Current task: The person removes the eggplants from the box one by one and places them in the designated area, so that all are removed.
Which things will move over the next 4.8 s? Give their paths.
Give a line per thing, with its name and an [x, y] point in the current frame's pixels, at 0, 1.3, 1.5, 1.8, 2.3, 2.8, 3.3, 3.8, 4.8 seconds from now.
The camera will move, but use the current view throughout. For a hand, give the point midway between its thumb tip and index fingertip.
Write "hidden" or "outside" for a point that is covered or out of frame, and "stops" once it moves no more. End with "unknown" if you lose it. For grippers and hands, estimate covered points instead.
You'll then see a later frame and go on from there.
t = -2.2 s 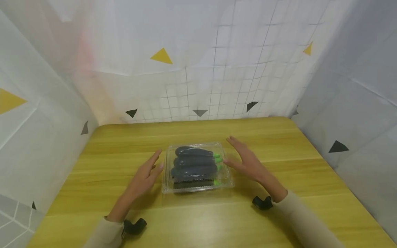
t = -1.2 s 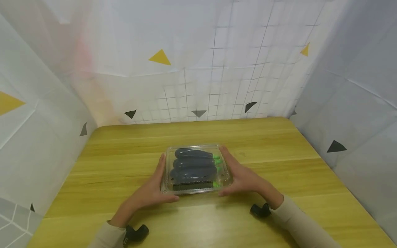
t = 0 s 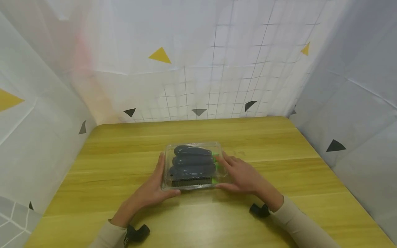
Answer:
clear plastic clamshell box: [194, 165] [191, 163] [191, 163] [191, 164] [192, 163] [193, 163] [194, 162] [194, 161] [195, 155]
left hand: [175, 172] [173, 169] [173, 169] [173, 168] [171, 166] [168, 166] [168, 165] [171, 168] [172, 169]
right hand: [219, 171] [217, 168] [217, 166] [216, 166] [216, 166] [217, 166] [221, 160] [228, 147] [226, 128]

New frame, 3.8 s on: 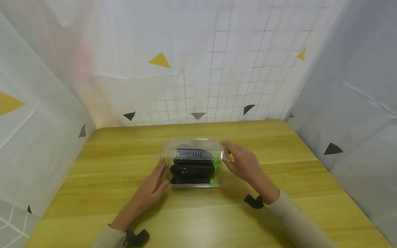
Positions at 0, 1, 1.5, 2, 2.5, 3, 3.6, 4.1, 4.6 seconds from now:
clear plastic clamshell box: [194, 163] [194, 158] stops
right hand: [227, 149] [225, 131] [225, 129] [225, 131] [223, 134] [221, 138] stops

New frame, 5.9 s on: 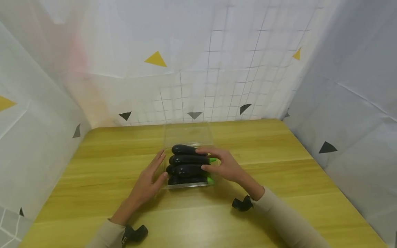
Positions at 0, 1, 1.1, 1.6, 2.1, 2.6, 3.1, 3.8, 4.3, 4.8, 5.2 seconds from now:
dark eggplant with green stem: [190, 169] [192, 170] [191, 170] [192, 170] [193, 167] [192, 163] [195, 160] [204, 151] [206, 146] [208, 143] [210, 141]
right hand: [204, 160] [201, 170] [201, 170] [201, 171] [200, 168] [201, 165] [205, 160] [210, 153] [213, 147] [215, 144] [216, 142]

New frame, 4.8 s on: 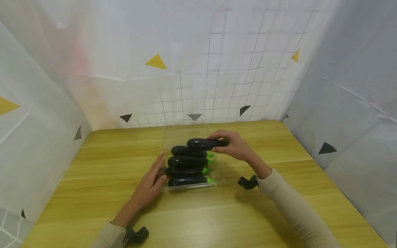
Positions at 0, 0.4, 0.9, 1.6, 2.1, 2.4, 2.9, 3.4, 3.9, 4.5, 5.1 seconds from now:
dark eggplant with green stem: [208, 143] [210, 142] [213, 136] [216, 132] [220, 129] [223, 128] [226, 127] [227, 128] [226, 131] [226, 133] [226, 134]
right hand: [215, 144] [216, 142] [219, 137] [223, 132] [227, 129] [229, 129] [233, 127] [234, 128] [234, 130] stops

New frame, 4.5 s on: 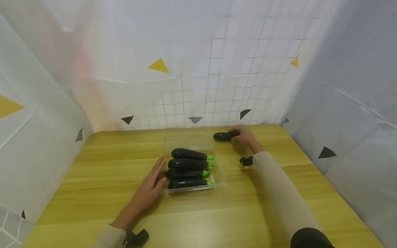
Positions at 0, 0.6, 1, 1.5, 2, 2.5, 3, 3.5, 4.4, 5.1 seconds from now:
right hand: [234, 135] [235, 135] [236, 134] [234, 130] [230, 126] [221, 129] [216, 132] [212, 135] [207, 144] [202, 151]

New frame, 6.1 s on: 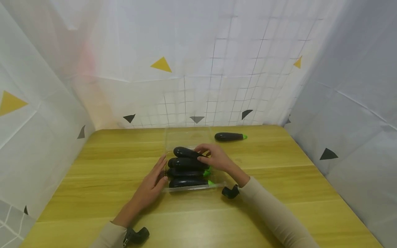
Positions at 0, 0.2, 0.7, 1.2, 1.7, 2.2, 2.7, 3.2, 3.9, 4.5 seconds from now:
dark eggplant with green stem: [191, 153] [192, 154] [192, 156] [193, 155] [194, 153] [195, 152] [196, 151] [198, 150] [203, 147] [205, 145]
right hand: [200, 156] [200, 156] [200, 156] [201, 155] [202, 154] [203, 152] [205, 151] [207, 150] [211, 147] [214, 145]

